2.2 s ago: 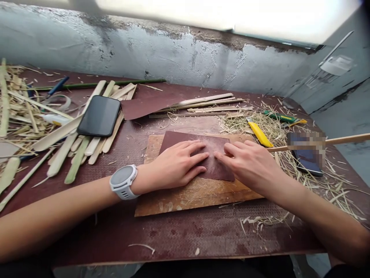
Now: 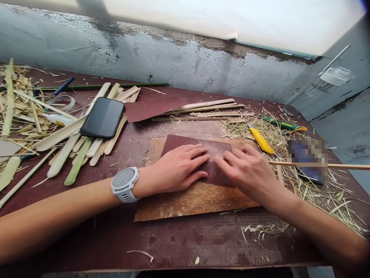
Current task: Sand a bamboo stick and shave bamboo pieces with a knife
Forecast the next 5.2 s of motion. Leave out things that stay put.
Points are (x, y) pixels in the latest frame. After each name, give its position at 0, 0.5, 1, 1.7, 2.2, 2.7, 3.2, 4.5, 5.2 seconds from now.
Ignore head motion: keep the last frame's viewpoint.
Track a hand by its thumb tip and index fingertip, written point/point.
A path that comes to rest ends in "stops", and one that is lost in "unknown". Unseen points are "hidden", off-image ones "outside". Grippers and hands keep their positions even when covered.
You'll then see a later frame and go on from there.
long thin bamboo stick: (295, 164) (289, 151) (296, 131) (296, 124) (295, 151) (297, 155) (300, 145) (299, 149) (297, 147)
left hand: (207, 176)/(211, 159) (206, 162)/(209, 165) (209, 164)/(213, 162) (207, 178)/(208, 155) stops
right hand: (223, 163)/(222, 164) (219, 170)/(219, 171) (216, 157)/(213, 152) (220, 154)/(224, 153) (222, 158)/(226, 159) (221, 162)/(227, 164) (218, 162)/(223, 163) (218, 161)/(225, 163) (217, 166)/(223, 167)

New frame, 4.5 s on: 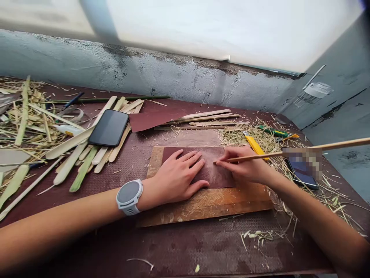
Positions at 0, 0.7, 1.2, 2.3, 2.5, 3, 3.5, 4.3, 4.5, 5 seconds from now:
long thin bamboo stick: (286, 153) (284, 151) (284, 168) (281, 156) (284, 167) (280, 167) (280, 160) (279, 146) (279, 148) (281, 144)

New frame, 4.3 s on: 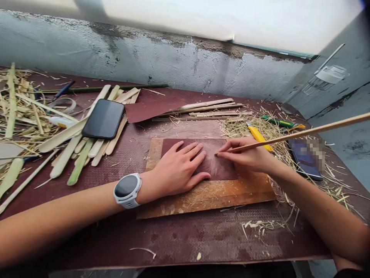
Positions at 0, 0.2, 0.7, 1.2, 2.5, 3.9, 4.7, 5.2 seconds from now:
long thin bamboo stick: (288, 137) (287, 140) (290, 135) (290, 139) (291, 141) (283, 110) (283, 105) (285, 107)

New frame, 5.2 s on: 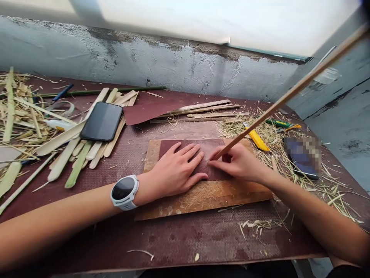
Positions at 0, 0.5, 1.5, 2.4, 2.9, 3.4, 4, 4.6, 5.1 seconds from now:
long thin bamboo stick: (277, 105) (285, 116) (283, 122) (276, 110) (266, 115) (246, 84) (217, 87) (208, 88) (274, 125)
right hand: (213, 157)/(211, 157) (214, 155)/(213, 156) (213, 157)/(211, 157) (222, 153)/(222, 149) (221, 155)/(221, 151) (216, 152)/(217, 152) (216, 153)/(221, 155) (217, 157)/(226, 159) (215, 159)/(228, 159)

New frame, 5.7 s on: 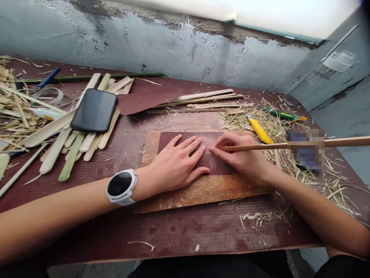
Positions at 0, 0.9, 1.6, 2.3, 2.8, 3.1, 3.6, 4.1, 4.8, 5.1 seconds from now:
long thin bamboo stick: (286, 145) (273, 178) (278, 197) (285, 187) (292, 145) (282, 146) (265, 123) (277, 141) (288, 150) (287, 150)
left hand: (208, 171)/(205, 148) (208, 170)/(205, 147) (208, 170)/(205, 148) (208, 170)/(205, 148) (208, 170)/(205, 148) (207, 168)/(203, 143) (200, 143)/(199, 146) (202, 154)/(203, 138) (204, 163)/(199, 141) (204, 163)/(198, 141)
right hand: (212, 151)/(219, 152) (218, 152)/(225, 155) (218, 156)/(227, 161) (220, 153)/(227, 157) (221, 143)/(228, 141) (220, 152)/(223, 146) (209, 165)/(221, 170) (223, 144)/(213, 136) (228, 151)/(210, 143) (225, 151)/(210, 143)

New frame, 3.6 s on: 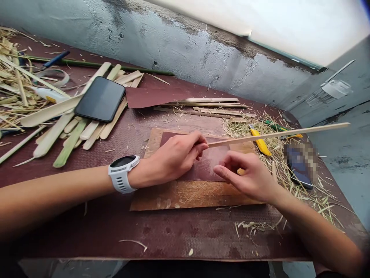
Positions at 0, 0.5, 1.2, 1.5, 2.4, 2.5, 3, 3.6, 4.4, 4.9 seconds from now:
long thin bamboo stick: (272, 135) (280, 153) (287, 163) (286, 163) (279, 167) (278, 168) (262, 151) (263, 155) (248, 127) (192, 131)
left hand: (206, 146)/(204, 149) (206, 157)/(208, 141) (206, 166)/(202, 144) (205, 166)/(202, 144) (209, 160)/(215, 153) (210, 156)/(214, 153) (207, 144)/(213, 140) (213, 143)/(212, 146) (218, 176)/(225, 172) (208, 164)/(206, 163)
right hand: (213, 169)/(223, 175) (226, 150)/(218, 140) (229, 157)/(213, 147) (227, 157)/(213, 147) (222, 161)/(208, 150) (221, 159)/(211, 149) (234, 152)/(222, 139) (232, 155)/(222, 143) (230, 153)/(226, 135) (215, 169)/(202, 158)

